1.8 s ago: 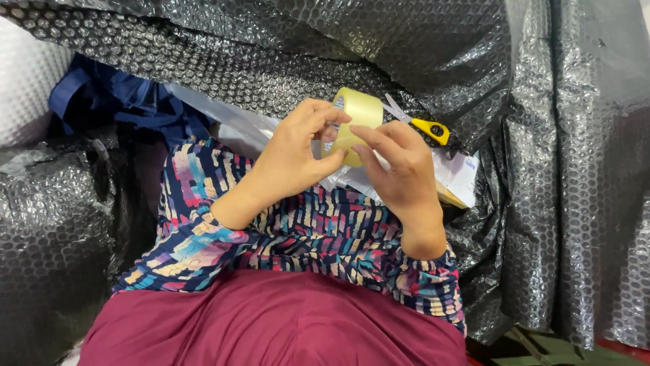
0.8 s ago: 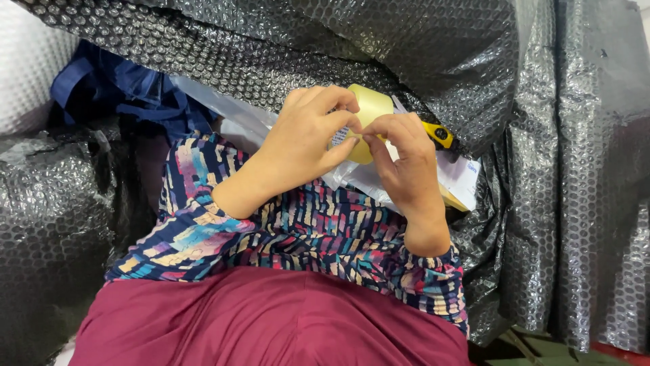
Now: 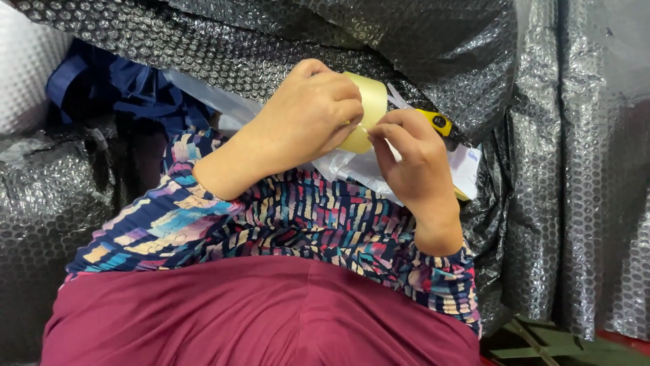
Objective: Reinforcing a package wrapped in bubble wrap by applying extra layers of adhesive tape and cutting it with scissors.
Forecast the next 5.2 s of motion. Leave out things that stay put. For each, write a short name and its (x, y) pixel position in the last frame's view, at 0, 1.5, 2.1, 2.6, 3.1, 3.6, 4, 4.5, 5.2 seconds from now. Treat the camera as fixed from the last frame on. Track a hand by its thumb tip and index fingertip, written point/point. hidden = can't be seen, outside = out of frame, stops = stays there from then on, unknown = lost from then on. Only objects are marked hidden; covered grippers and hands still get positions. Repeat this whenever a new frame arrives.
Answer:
left hand: (355, 119)/(352, 120) (354, 112)/(345, 112) (362, 116)/(352, 111) (352, 125)/(361, 111) (352, 131)/(361, 117) (354, 133)/(366, 114) (355, 131)/(365, 112) (356, 128)/(365, 108) (359, 122)/(365, 105)
right hand: (374, 139)/(372, 133) (367, 147)/(372, 136) (375, 135)/(374, 125) (371, 137)/(372, 125) (373, 134)/(373, 127) (373, 134)/(370, 122) (373, 131)/(373, 128) (373, 127)/(372, 122) (376, 121)/(373, 109)

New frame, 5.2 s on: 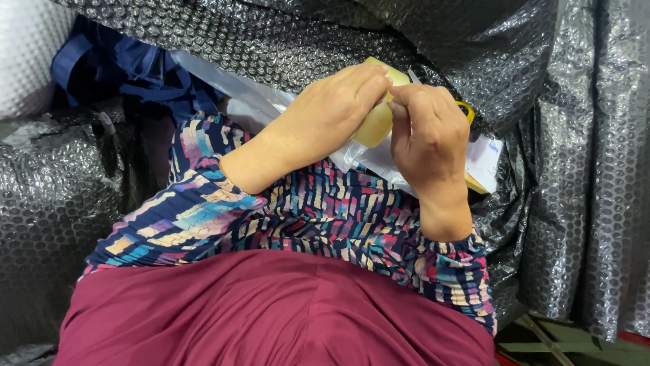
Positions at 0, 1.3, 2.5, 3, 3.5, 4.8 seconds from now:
roll of clear yellowish tape: (379, 103) (377, 116) (374, 116) stops
left hand: (378, 105)/(385, 87) (380, 97)/(400, 80) (377, 111)/(383, 88) (384, 95)/(377, 95) (384, 82)/(375, 78) (383, 92)/(394, 96)
right hand: (396, 104)/(394, 91) (404, 105)/(410, 99) (401, 103)/(405, 93) (400, 98)/(413, 81) (408, 101)/(421, 79) (446, 143)/(453, 138)

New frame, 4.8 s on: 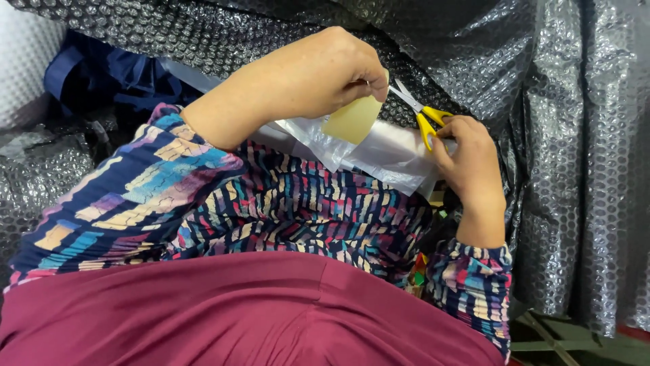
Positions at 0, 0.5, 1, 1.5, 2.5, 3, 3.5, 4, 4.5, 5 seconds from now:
yellow-handled scissors: (421, 112) (422, 120) (434, 146) (420, 149) (432, 127) (422, 122) (420, 119) (419, 119) (416, 118) (409, 114)
left hand: (365, 93)/(377, 96) (362, 98)/(376, 98) (363, 98)/(375, 98) (368, 95)/(375, 99) (356, 105)/(375, 104) (357, 104)/(372, 107) (359, 106)/(374, 106) (361, 105)/(377, 105) (363, 107)/(377, 105) (367, 106)/(376, 105)
right hand: (435, 142)/(442, 137) (433, 151)/(440, 149) (443, 174)/(450, 153) (430, 177)/(438, 139) (451, 157)/(452, 115) (440, 152)/(438, 111) (437, 149)/(435, 109) (441, 149)/(437, 111) (436, 147)/(430, 110) (430, 143)/(426, 104)

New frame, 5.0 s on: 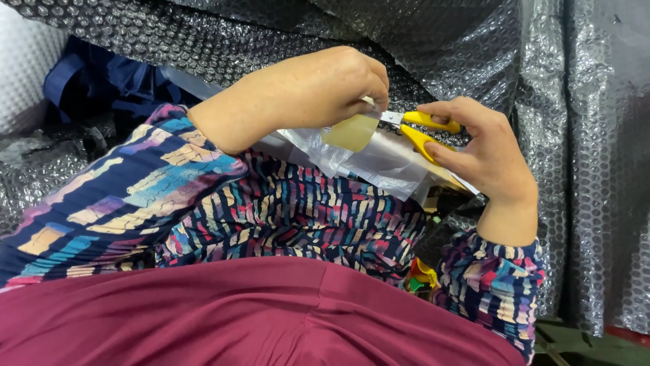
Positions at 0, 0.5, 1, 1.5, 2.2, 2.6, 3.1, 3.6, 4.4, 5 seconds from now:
roll of clear yellowish tape: (351, 127) (351, 129) (354, 129) (352, 127) (356, 119) (350, 113) (351, 108) (350, 103) (353, 101) (368, 116)
yellow-handled scissors: (406, 122) (406, 122) (399, 120) (395, 123) (428, 126) (420, 122) (431, 128) stops
left hand: (365, 114)/(374, 113) (364, 111)/(371, 112) (369, 110)/(374, 111) (362, 108)/(371, 102) (376, 78)/(372, 98) (346, 52)/(373, 69) (336, 69)/(367, 46) (331, 75)/(355, 33) (340, 78)/(354, 35) (356, 85)/(370, 40)
right hand: (426, 149)/(422, 112) (429, 153)/(422, 113) (423, 152)/(418, 108) (421, 150)/(413, 114) (436, 154)/(446, 128) (416, 126)/(423, 106) (363, 115)/(361, 108) (366, 105)/(366, 104) (349, 96)/(353, 98) (357, 167)/(389, 141)

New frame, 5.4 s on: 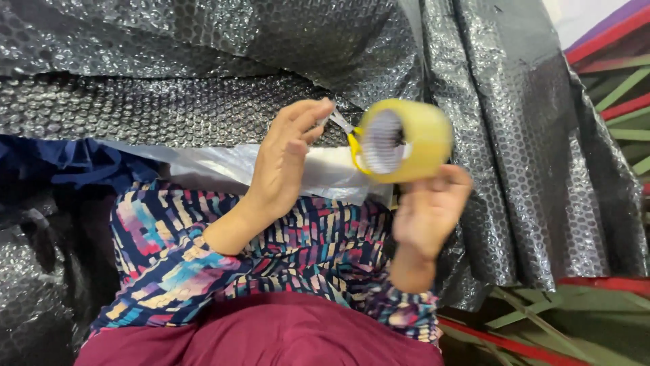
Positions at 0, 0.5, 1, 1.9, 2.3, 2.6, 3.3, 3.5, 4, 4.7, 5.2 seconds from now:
roll of clear yellowish tape: (404, 140) (446, 107) (432, 103) stops
yellow-handled scissors: (351, 133) (351, 133) (351, 133) (351, 133) (351, 133) (351, 133) (351, 133) (351, 133) (351, 133) (341, 108) (361, 121)
black bubble-wrapped package: (234, 56) (234, 56) (234, 56) (234, 56) (234, 56) (199, 31) (207, 35) (204, 31) (198, 30) (190, 31) (185, 26)
left hand: (292, 140)/(331, 103) (300, 138)/(352, 134) (284, 142)/(336, 130) (231, 135)/(288, 144) (167, 68)/(122, 10) (177, 58)/(139, 2) (173, 67)/(139, 16) (162, 60)/(130, 29) (182, 47)/(153, 29) (209, 106)/(183, 60) (203, 99)/(182, 64)
right hand: (418, 183)/(449, 172) (453, 127)/(473, 115) (399, 137)/(422, 118) (304, 146)/(305, 125) (268, 107)/(269, 67) (188, 85)/(179, 15) (254, 164)/(252, 140) (264, 175)/(256, 133) (260, 150)/(268, 104) (329, 117)/(341, 96) (355, 138)/(363, 106)

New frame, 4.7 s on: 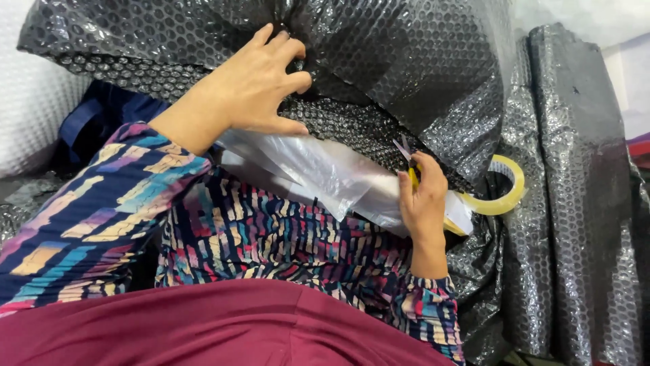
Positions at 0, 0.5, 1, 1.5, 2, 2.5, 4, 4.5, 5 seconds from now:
yellow-handled scissors: (411, 166) (426, 183) (431, 193) (434, 196) (320, 140) stops
black bubble-wrapped package: (305, 63) (305, 60) (307, 60) (305, 62) (313, 62) (322, 53) (301, 25) (308, 33) (297, 3)
left hand: (303, 130)/(296, 86) (301, 123)/(293, 89) (304, 105)/(283, 91) (343, 193)/(318, 161) (329, 203)/(323, 154) (347, 171)/(346, 113) (343, 140)/(348, 89) (314, 67)/(308, 45) (300, 64)/(290, 25)
right hand: (401, 172)/(415, 156) (413, 196)/(431, 171) (421, 204)/(441, 180) (412, 195)/(435, 177) (415, 200)/(434, 187) (429, 175)/(438, 166) (375, 148)/(382, 131) (329, 122)/(332, 121) (330, 67)/(336, 63)

